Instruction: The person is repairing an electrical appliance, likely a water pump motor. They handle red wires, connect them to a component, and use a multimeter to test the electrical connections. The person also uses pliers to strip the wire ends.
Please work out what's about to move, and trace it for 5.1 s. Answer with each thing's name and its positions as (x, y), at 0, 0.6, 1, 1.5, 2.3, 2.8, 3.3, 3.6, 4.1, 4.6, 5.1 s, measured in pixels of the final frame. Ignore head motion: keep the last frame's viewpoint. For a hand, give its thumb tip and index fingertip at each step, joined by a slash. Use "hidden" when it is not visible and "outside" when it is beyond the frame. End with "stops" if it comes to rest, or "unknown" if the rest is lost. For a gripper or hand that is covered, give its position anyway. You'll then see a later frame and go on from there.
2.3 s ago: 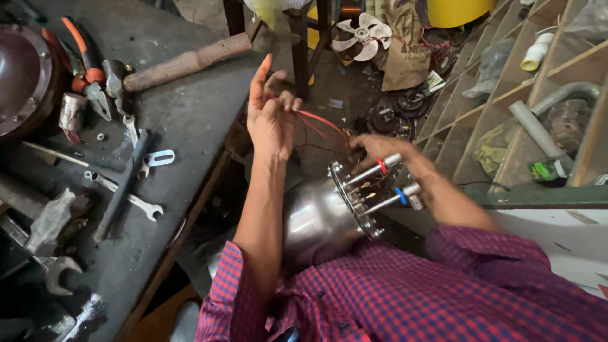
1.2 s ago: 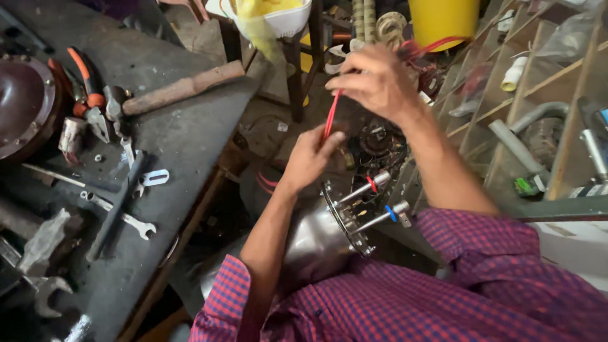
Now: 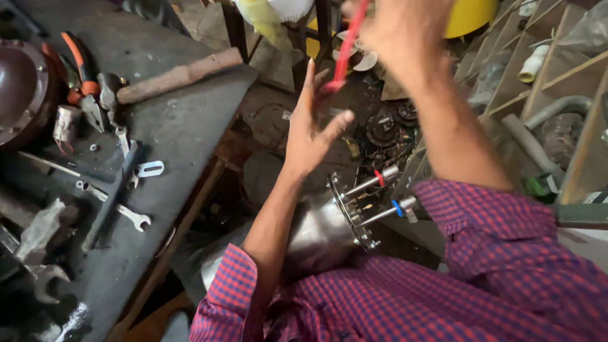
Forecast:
red electrical wire: (348, 48) (262, 58) (263, 94) (258, 94) (243, 126) (274, 115) (272, 115) (274, 111) (316, 114) (332, 99) (284, 106)
left hand: (351, 115)/(312, 65) (260, 87)/(282, 85) (259, 94)/(281, 95) (253, 93)/(280, 98) (234, 98)/(279, 96) (312, 101)/(312, 82) (295, 97)/(306, 75) (299, 97)/(301, 78) (340, 105)/(348, 102) (356, 115)/(361, 119) (305, 88)/(326, 101)
right hand: (357, 12)/(375, 4) (288, 128)/(279, 101) (277, 138)/(273, 125) (289, 148)/(287, 146) (347, 85)/(354, 67) (314, 98)/(283, 68) (340, 174)/(330, 166) (362, 144)/(362, 140) (390, 65)/(374, 53) (321, 71)/(305, 61) (344, 167)/(341, 162)

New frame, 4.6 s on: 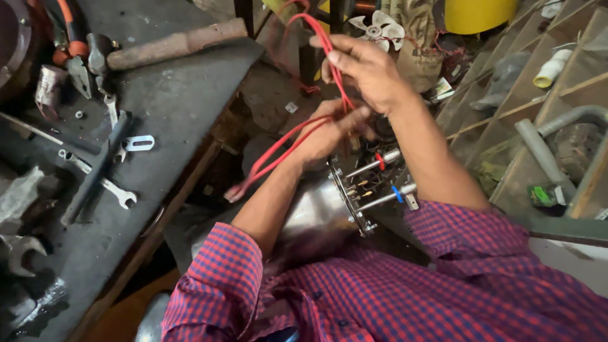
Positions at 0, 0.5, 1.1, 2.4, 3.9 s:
red electrical wire: (340, 90) (289, 94) (295, 98) (301, 105) (310, 103)
left hand: (365, 110)/(369, 115) (313, 76)/(334, 92) (311, 84)/(325, 94) (321, 94)/(338, 89) (343, 132)/(349, 121)
right hand: (332, 59)/(315, 46) (343, 161)/(341, 155) (434, 77)/(432, 87) (363, 118)/(358, 113) (300, 93)/(298, 90)

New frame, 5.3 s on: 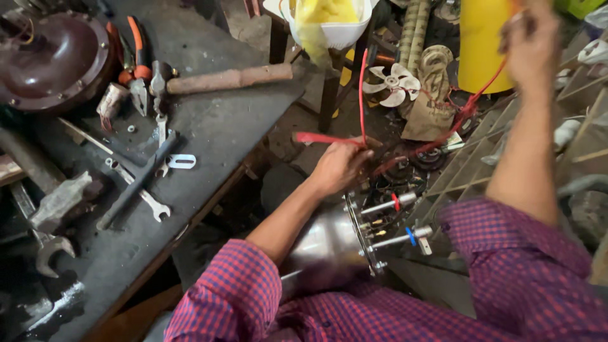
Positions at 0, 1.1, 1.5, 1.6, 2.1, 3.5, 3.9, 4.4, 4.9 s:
red electrical wire: (399, 157) (338, 76) (308, 118) (305, 119) (295, 119) (361, 102) (387, 179) (352, 141) (296, 166)
stainless steel tank with two pipes: (321, 247) (321, 247) (321, 247) (321, 247) (321, 247) (321, 247) (321, 247) (321, 247) (293, 269)
left hand: (371, 151)/(378, 142) (337, 103)/(344, 101) (326, 98)/(332, 103) (324, 99)/(331, 106) (319, 104)/(325, 111) (358, 111)/(357, 116) (354, 131)/(357, 141) (346, 150)/(351, 148) (304, 187)/(314, 190)
right hand: (514, 20)/(508, 15) (289, 25)/(282, 23) (230, 19)/(226, 16) (222, 18)/(219, 15) (204, 17)/(203, 16) (389, 84)/(381, 76) (437, 158)/(418, 121) (384, 204)/(381, 155) (403, 199)/(398, 152)

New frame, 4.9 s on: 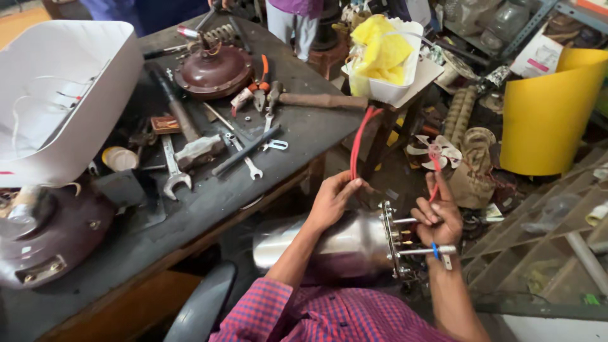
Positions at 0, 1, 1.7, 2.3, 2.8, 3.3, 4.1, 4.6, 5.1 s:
red electrical wire: (356, 166) (276, 240) (333, 227) (358, 208) (319, 209) (264, 249) (244, 241) (240, 241) (265, 228)
stainless steel tank with two pipes: (337, 247) (444, 123) (283, 74) (293, 86) (202, 14) (59, 35) (90, 67) (77, 62) (96, 63)
left hand: (361, 180)/(367, 186) (309, 227)/(313, 221) (296, 241)/(300, 236) (306, 241)/(309, 236) (287, 253)/(289, 246) (261, 255)/(264, 247) (243, 244)/(248, 236) (240, 244)/(243, 239) (238, 242)/(243, 235)
right hand: (438, 207)/(438, 171) outside outside (381, 23)/(375, 11) outside outside outside outside outside

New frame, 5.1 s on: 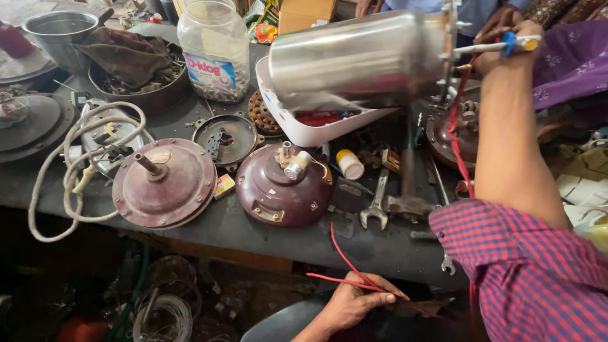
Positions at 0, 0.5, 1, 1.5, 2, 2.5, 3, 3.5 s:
red electrical wire: (418, 304) (420, 283) (409, 291) (410, 299) (451, 314) outside (567, 320) (500, 194)
stainless steel tank with two pipes: (361, 59) (317, 83) (311, 87) (317, 93) (316, 115) (316, 115) hidden hidden
left hand: (393, 299)/(398, 295) (398, 298)/(403, 294) (419, 316)/(424, 313) (419, 325)/(424, 320) outside/(441, 333) (580, 341)/(590, 324) (602, 255)/(601, 254) (545, 228)/(545, 232)
right hand: (519, 11)/(514, 12) (467, 91)/(463, 82) (439, 148)/(443, 115) (449, 148)/(435, 126) (562, 171)/(556, 148) outside outside (515, 174)/(513, 173)

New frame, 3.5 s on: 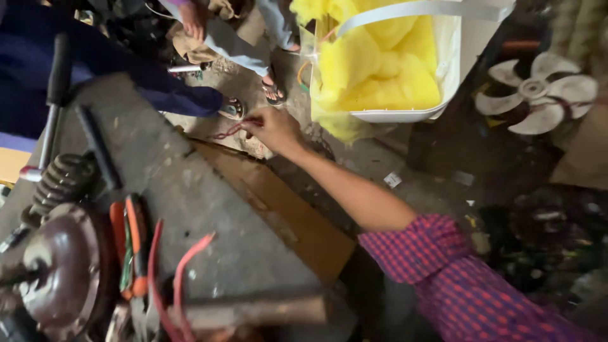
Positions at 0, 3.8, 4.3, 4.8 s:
red electrical wire: (181, 285) (127, 294) (148, 281) (227, 285)
right hand: (246, 125)/(247, 119) (179, 123)/(179, 118) (175, 124)/(172, 118) (240, 122)/(233, 100)

